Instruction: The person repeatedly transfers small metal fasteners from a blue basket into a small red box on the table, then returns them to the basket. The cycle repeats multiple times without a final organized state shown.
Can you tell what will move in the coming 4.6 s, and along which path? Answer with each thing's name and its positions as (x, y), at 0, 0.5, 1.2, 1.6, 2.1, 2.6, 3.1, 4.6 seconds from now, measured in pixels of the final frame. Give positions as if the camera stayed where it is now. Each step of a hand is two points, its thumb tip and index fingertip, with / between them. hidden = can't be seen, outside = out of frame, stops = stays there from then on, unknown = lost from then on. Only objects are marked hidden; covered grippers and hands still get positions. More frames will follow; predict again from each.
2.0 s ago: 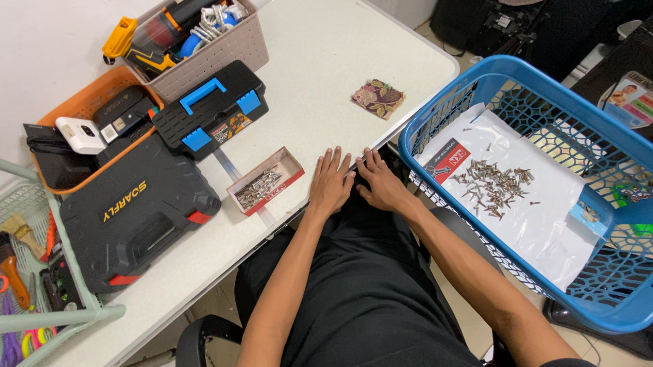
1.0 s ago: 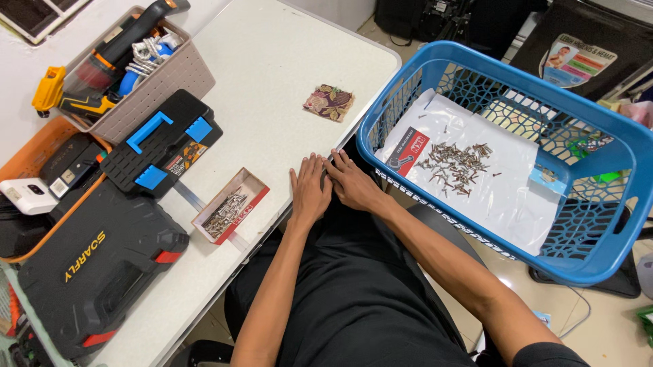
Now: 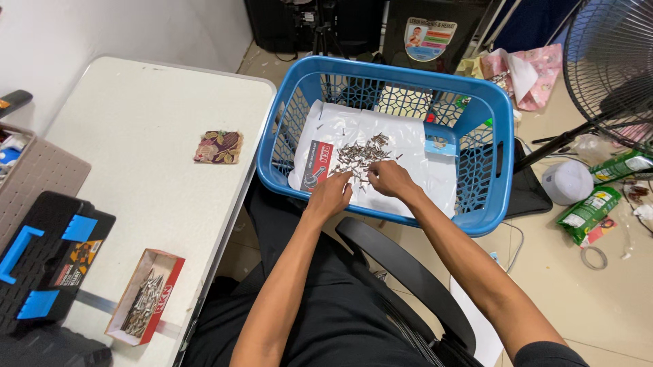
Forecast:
left hand: (349, 185)/(352, 173) (364, 179)/(362, 169) (372, 179)/(369, 169) (368, 180)/(365, 172) (365, 180)/(360, 174) (362, 181)/(358, 174) (363, 174)/(362, 168) (185, 238)/(182, 235)
right hand: (370, 176)/(370, 174) (378, 180)/(384, 180) (386, 165)/(382, 163) (384, 164)/(380, 162) (371, 176)/(363, 175) (371, 174)/(370, 173) (369, 174)/(370, 174) (181, 229)/(181, 226)

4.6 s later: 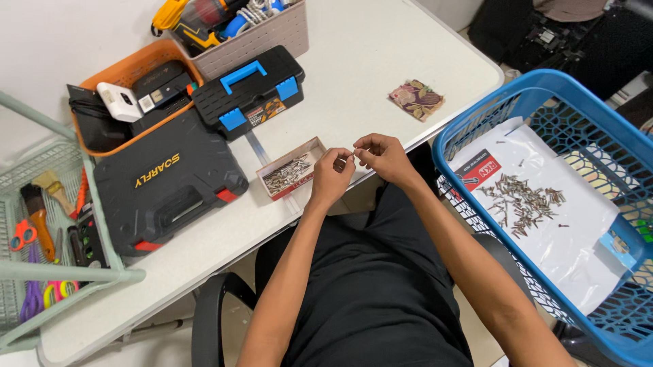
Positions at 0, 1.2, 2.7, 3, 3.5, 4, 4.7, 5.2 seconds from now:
small bunch of metal screws: (346, 157) (285, 161) (293, 157) (297, 153) (296, 151) (288, 155) stops
left hand: (352, 158)/(350, 154) (290, 155)/(288, 152) (300, 161)/(300, 160) (301, 156)/(301, 159) (298, 157)/(301, 155) (291, 162)/(294, 159) stops
right hand: (357, 150)/(355, 147) (322, 163)/(325, 122) (317, 166)/(323, 132) stops

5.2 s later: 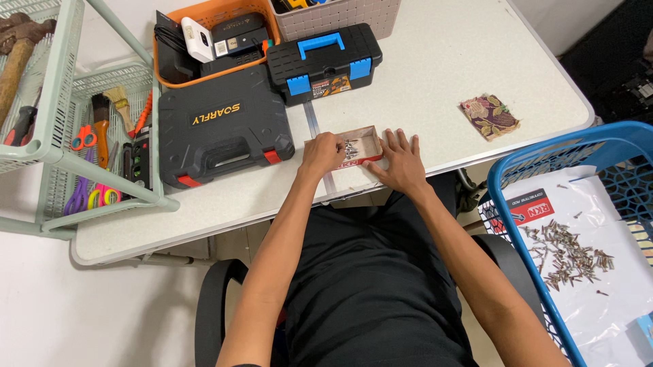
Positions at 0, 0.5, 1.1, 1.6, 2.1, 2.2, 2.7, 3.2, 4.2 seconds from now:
left hand: (339, 153)/(342, 153) (341, 151)/(342, 149) (352, 149)/(355, 142) (338, 148)/(343, 142) (341, 150)/(346, 143) (341, 151)/(345, 149) (351, 148)/(357, 140) (353, 149)/(358, 143) (353, 154)/(350, 150)

